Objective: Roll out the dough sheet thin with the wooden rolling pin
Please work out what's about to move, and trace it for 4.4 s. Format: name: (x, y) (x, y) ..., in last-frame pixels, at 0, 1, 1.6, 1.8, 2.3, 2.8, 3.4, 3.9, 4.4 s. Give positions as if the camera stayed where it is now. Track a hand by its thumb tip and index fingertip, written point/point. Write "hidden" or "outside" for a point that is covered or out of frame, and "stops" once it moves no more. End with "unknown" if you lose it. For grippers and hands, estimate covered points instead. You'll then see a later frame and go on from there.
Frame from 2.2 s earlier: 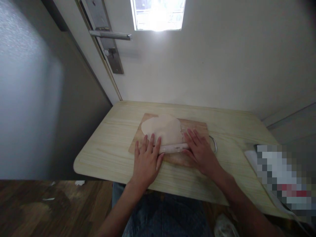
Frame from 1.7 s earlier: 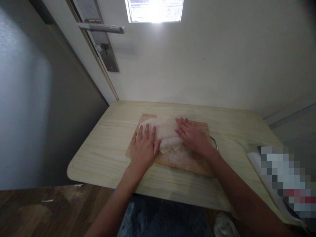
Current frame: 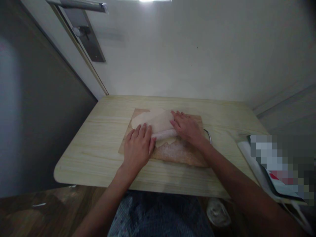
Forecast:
wooden rolling pin: (164, 135) (160, 126) (160, 136) (160, 137) (160, 127) (160, 127) (188, 120) (187, 122) (186, 121)
left hand: (155, 138)/(152, 127) (145, 107)/(143, 110) (147, 131)/(141, 119) (147, 132)/(141, 121) (146, 112)/(141, 108) (134, 107)/(135, 102) (126, 124)/(128, 122) (141, 125)/(138, 133) (138, 124)/(138, 134)
right hand: (171, 122)/(172, 113) (166, 109)/(168, 106) (169, 130)/(168, 124) (170, 135)/(168, 126) (166, 125)/(166, 118) (171, 131)/(170, 127) (192, 127)/(192, 135) (191, 129)/(190, 135) (191, 129)/(190, 135)

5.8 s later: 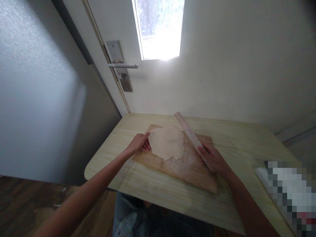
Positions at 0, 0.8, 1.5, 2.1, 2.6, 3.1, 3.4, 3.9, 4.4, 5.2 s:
wooden rolling pin: (193, 138) (193, 139) (193, 139) (193, 138) (193, 138) (193, 138) (193, 138) (193, 138) (177, 148) (174, 152)
pale dough sheet: (167, 143) (169, 140) (159, 124) (167, 144) (168, 146) (168, 144) (168, 144) (166, 147) stops
left hand: (151, 133)/(150, 144) (161, 133)/(160, 129) (160, 117)/(158, 116) (180, 164)/(183, 150) (176, 148)/(175, 136) (177, 167)/(181, 148) (183, 163)/(184, 146) (193, 185)/(188, 161) (175, 204)/(176, 177) (166, 139)/(163, 131)
right hand: (198, 146)/(194, 149) (198, 147)/(196, 152) (198, 146)/(196, 151) (197, 146)/(193, 148) (197, 146)/(196, 151) (197, 146)/(195, 151) (196, 146)/(194, 150) (197, 146)/(194, 148) (188, 159)/(186, 150) (185, 157)/(188, 146)

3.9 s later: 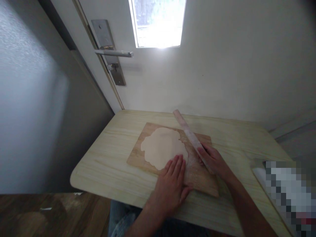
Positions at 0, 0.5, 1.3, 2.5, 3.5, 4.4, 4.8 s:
wooden rolling pin: (192, 138) (176, 149) (173, 154) (168, 159) (169, 161) (169, 149) (169, 163)
left hand: (193, 190)/(187, 163) (174, 211)/(176, 182) (164, 139)/(161, 131) (156, 149)/(154, 137) (156, 152)/(153, 139) (158, 130)/(153, 122) (157, 148)/(154, 137)
right hand: (197, 148)/(193, 148) (188, 161)/(185, 151) (185, 159)/(187, 146) (176, 159)/(178, 144) (176, 164)/(177, 147) (175, 140)/(177, 130) (174, 165)/(177, 149)

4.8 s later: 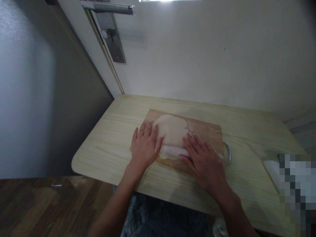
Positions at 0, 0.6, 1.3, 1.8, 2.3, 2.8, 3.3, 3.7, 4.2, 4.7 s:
wooden rolling pin: (174, 152) (172, 141) (170, 156) (173, 156) (174, 147) (170, 152) (165, 162) (172, 151) (169, 157) (171, 155)
left hand: (162, 136)/(158, 124) (168, 121)/(161, 110) (155, 141)/(158, 128) (159, 135)/(160, 123) (164, 121)/(161, 112) (160, 130)/(158, 117) (148, 143)/(152, 129) (161, 129)/(159, 117) (156, 136)/(156, 124) (160, 134)/(158, 122)
right hand: (180, 154)/(183, 138) (180, 143)/(184, 130) (174, 169)/(180, 148) (178, 170)/(181, 149) (180, 159)/(183, 143) (176, 172)/(178, 149) (171, 186)/(170, 164) (177, 164)/(179, 144) (172, 173)/(175, 151) (174, 166)/(176, 144)

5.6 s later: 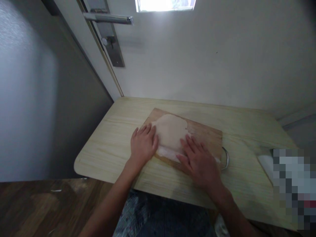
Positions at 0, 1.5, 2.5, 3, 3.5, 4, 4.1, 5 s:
wooden rolling pin: (170, 154) (173, 143) (174, 140) (170, 145) (170, 161) (171, 162) (170, 161) (169, 154)
left hand: (157, 135)/(156, 127) (165, 123)/(162, 120) (168, 120)/(165, 114) (162, 128)/(161, 120) (165, 125)/(162, 121) (172, 126)/(168, 127) (173, 127)/(170, 126) (154, 117)/(150, 130)
right hand: (178, 155)/(181, 141) (180, 132)/(178, 127) (182, 148)/(175, 135) (195, 152)/(181, 146) (196, 164)/(184, 158) (200, 162)/(186, 157) (200, 162)/(186, 157) (199, 152)/(187, 148)

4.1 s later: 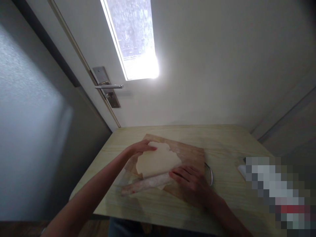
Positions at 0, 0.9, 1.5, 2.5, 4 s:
wooden rolling pin: (156, 181) (157, 174) (163, 154) (165, 163) (164, 155)
pale dough sheet: (157, 161) (159, 154) (162, 154) stops
left hand: (159, 149)/(158, 148) (143, 143)/(141, 154) (152, 147)/(152, 144) (152, 158)/(156, 147) (151, 145)/(151, 140)
right hand: (180, 178)/(170, 175) (181, 170)/(172, 167) (172, 145)/(171, 138) (177, 159)/(173, 150) unknown

